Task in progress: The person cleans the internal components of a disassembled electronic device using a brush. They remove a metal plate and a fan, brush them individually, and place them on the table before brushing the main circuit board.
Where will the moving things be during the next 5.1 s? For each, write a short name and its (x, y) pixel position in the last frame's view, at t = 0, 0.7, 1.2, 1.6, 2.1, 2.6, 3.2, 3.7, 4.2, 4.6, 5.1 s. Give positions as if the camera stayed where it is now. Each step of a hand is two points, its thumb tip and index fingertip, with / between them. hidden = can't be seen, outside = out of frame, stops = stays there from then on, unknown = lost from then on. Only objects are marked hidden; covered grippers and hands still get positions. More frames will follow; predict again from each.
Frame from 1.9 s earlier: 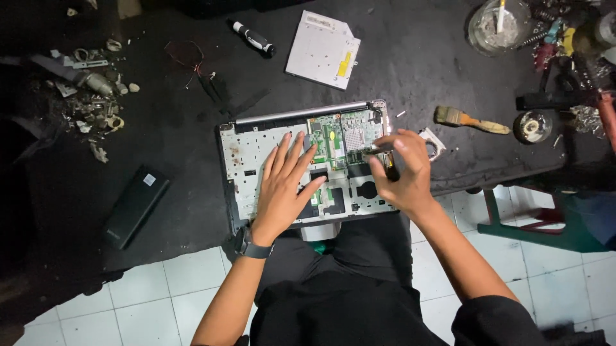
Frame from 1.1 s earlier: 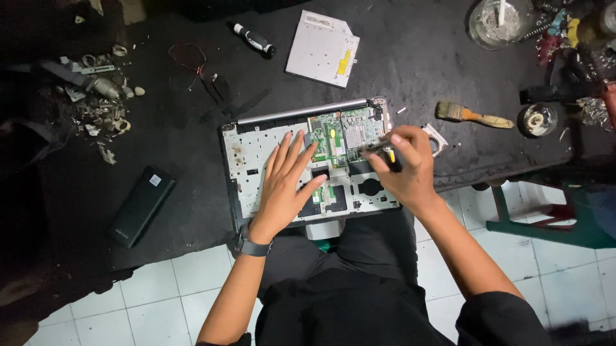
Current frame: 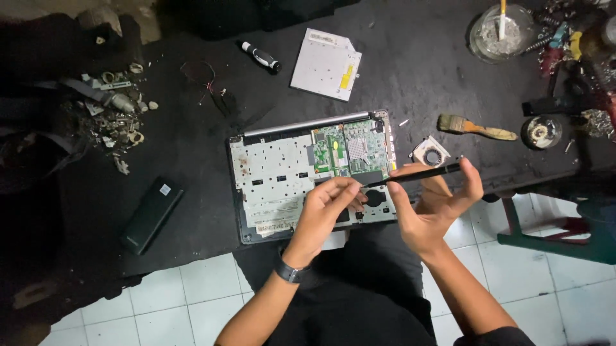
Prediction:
thin black screwdriver: (416, 176) (434, 190) (401, 130) (368, 117) (354, 122) (355, 118) (360, 116) (357, 122) (359, 122) (357, 122) (375, 127)
left hand: (356, 186)/(363, 186) (307, 80)/(308, 81) (333, 157)/(337, 145) (349, 186)/(344, 155) (348, 186)/(343, 155) (351, 184)/(346, 153) (351, 185)/(346, 153) (350, 185)/(345, 155) (350, 185)/(345, 154) (350, 185)/(344, 153) (340, 158)/(334, 140)
right hand: (390, 184)/(465, 160) (412, 197)/(469, 182) (384, 136)/(436, 110) (357, 124)/(387, 100) (346, 126)/(366, 100) (346, 128)/(367, 100) (346, 128)/(365, 103) (351, 128)/(369, 106) (347, 128)/(369, 105) (350, 127)/(370, 103) (359, 130)/(399, 112)

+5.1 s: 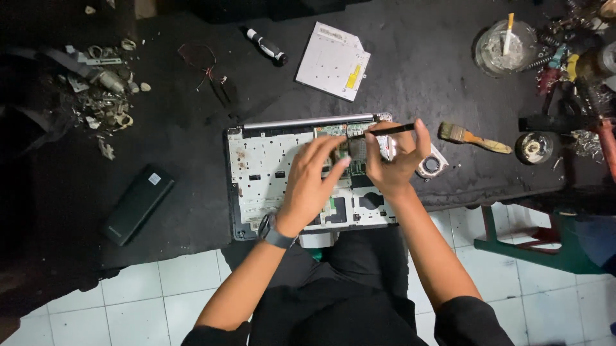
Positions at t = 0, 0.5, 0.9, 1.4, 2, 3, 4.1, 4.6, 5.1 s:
thin black screwdriver: (387, 131) (397, 133) (396, 133) (400, 137) (469, 180) hidden hidden (403, 165) (403, 165)
small silver metal heatsink plate: (357, 149) (357, 149) (357, 149) (357, 149) (366, 155) (302, 226) (338, 190) (341, 191) (331, 190)
wooden-handled paintbrush: (473, 138) (473, 138) (473, 138) (473, 138) (473, 138) (478, 140) (413, 186) (371, 214) (365, 207)
left hand: (349, 160)/(343, 140) (343, 131)/(341, 127) (311, 68)/(316, 71) (340, 104)/(347, 97) (362, 161)/(365, 149) (309, 232)/(312, 215) (347, 208)/(338, 178) (340, 213)/(335, 179) (333, 211)/(329, 180)
right hand: (369, 132)/(415, 118) (375, 136)/(427, 123) (372, 138)/(410, 131) (378, 137)/(425, 130) (450, 182)/(513, 169) (474, 149)/(487, 141) (423, 188)/(413, 176) (370, 214)/(372, 205) (361, 207)/(359, 200)

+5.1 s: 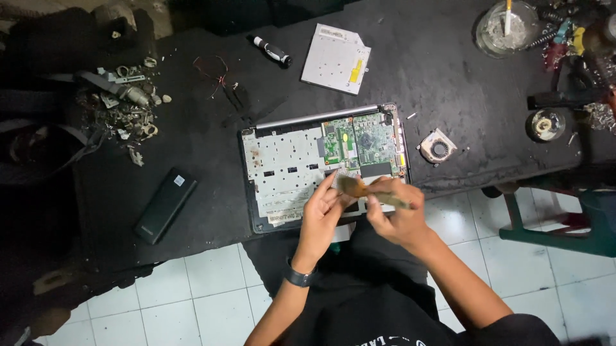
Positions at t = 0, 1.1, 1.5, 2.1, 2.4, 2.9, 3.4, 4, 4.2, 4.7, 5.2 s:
small silver metal heatsink plate: (342, 180) (332, 181) (336, 182) (341, 187) (337, 187) (328, 194) (335, 201) (333, 203) (331, 205) (335, 205) (337, 208)
wooden-handled paintbrush: (375, 193) (376, 191) (376, 197) (379, 195) (372, 200) (386, 204) (374, 196) (366, 220) (371, 205) (379, 206) (372, 207)
left hand: (345, 199)/(339, 171) (343, 199)/(336, 170) (342, 202)/(337, 172) (347, 207)/(340, 176) (340, 205)/(334, 176) (314, 173)/(339, 179) (293, 172)/(352, 155) (289, 175)/(347, 152) (290, 174)/(348, 151) (291, 177)/(353, 153) (296, 178)/(356, 154)
right hand: (370, 192)/(368, 186) (372, 189)/(372, 184) (371, 195)/(372, 190) (373, 200)/(366, 202) (370, 202)/(382, 182) (390, 205)/(387, 198) (366, 201)/(360, 197) (362, 214)/(358, 212) (365, 206)/(361, 202) stops

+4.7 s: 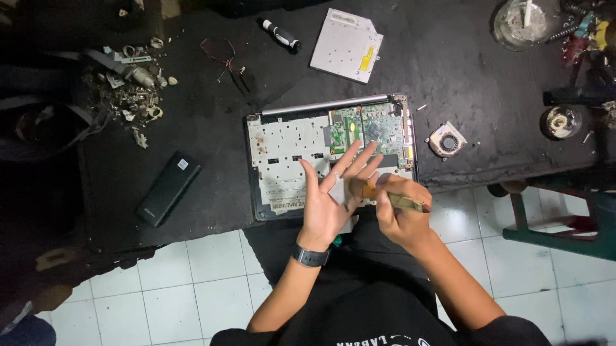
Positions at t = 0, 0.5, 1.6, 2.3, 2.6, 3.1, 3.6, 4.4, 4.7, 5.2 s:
wooden-handled paintbrush: (385, 195) (378, 196) (384, 194) (381, 194) (379, 195) (373, 209) (377, 194) (372, 202) (400, 193) (375, 195)
left hand: (296, 162)/(361, 140) (302, 163)/(364, 141) (298, 165)/(361, 141) (300, 163)/(366, 144) (297, 162)/(363, 142) (292, 163)/(360, 143) (295, 165)/(362, 144) (296, 164)/(360, 145) (323, 168)/(341, 155) (306, 165)/(343, 157)
right hand: (377, 192)/(372, 189) (373, 192)/(370, 190) (378, 193)/(376, 190) (373, 197)/(368, 204) (374, 194)/(367, 196) (367, 199)/(364, 204) (373, 189)/(367, 193) (360, 193)/(358, 199) (410, 184)/(399, 189) (370, 185)/(365, 192)

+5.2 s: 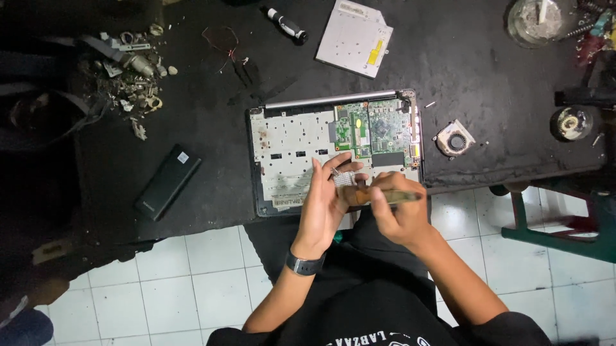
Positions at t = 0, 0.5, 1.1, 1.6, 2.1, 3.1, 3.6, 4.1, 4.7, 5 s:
small silver metal heatsink plate: (345, 180) (347, 187) (343, 178) (345, 179) (342, 178) (342, 180) (354, 186) (400, 49) (414, 75) (414, 73)
wooden-handled paintbrush: (381, 196) (380, 196) (373, 199) (373, 203) (381, 202) (381, 210) (393, 208) (452, 228) (471, 237) (472, 236)
left hand: (311, 163)/(349, 155) (307, 166)/(360, 158) (299, 164)/(354, 151) (302, 168)/(356, 157) (296, 164)/(349, 160) (303, 165)/(355, 163) (330, 162)/(370, 168) (431, 52)/(414, 43) (431, 65)/(433, 67) (461, 102)/(467, 91)
right hand: (377, 186)/(371, 192) (375, 187)/(369, 188) (367, 190)/(365, 191) (368, 192)/(363, 195) (378, 192)/(373, 195) (379, 202)/(375, 204) (396, 205)/(390, 204) (459, 225)/(453, 225) (480, 235)/(474, 236) (481, 234)/(475, 234)

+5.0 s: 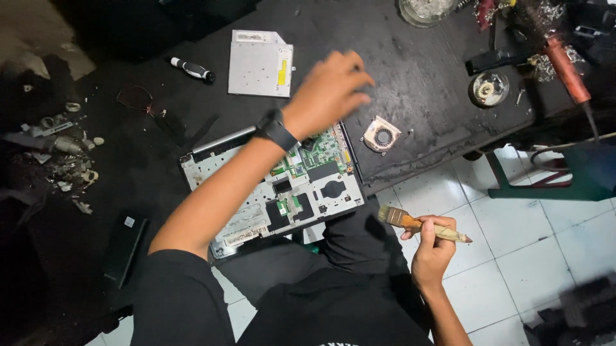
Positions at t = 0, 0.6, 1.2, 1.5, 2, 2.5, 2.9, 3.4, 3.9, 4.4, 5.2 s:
wooden-handled paintbrush: (422, 225) (440, 224) (440, 201) (371, 202) (307, 192) (310, 206) (324, 194) (317, 207) (306, 218) (298, 196) (292, 226)
small silver cooling fan: (381, 136) (385, 137) (338, 181) (298, 197) (280, 222) (278, 222) (298, 224) (284, 206) (262, 198) (272, 200) (263, 198)
left hand: (368, 102)/(372, 89) (384, 148)/(394, 124) (346, 189)/(346, 178) (292, 195)/(300, 184) (266, 206)/(282, 208) (271, 210)/(285, 211) (290, 208)/(301, 215) (275, 195)/(284, 198) (225, 196)/(260, 173) (221, 205)/(272, 176) (213, 203)/(257, 178)
right hand: (428, 221)/(424, 222) (446, 220)/(443, 220) (447, 198)/(442, 194) (396, 194)/(386, 202) (332, 175)/(318, 186) (342, 181)/(326, 182) (351, 168)/(336, 177) (346, 179)/(334, 190) (314, 213)/(309, 205) (293, 218)/(299, 215) (295, 221)/(304, 230)

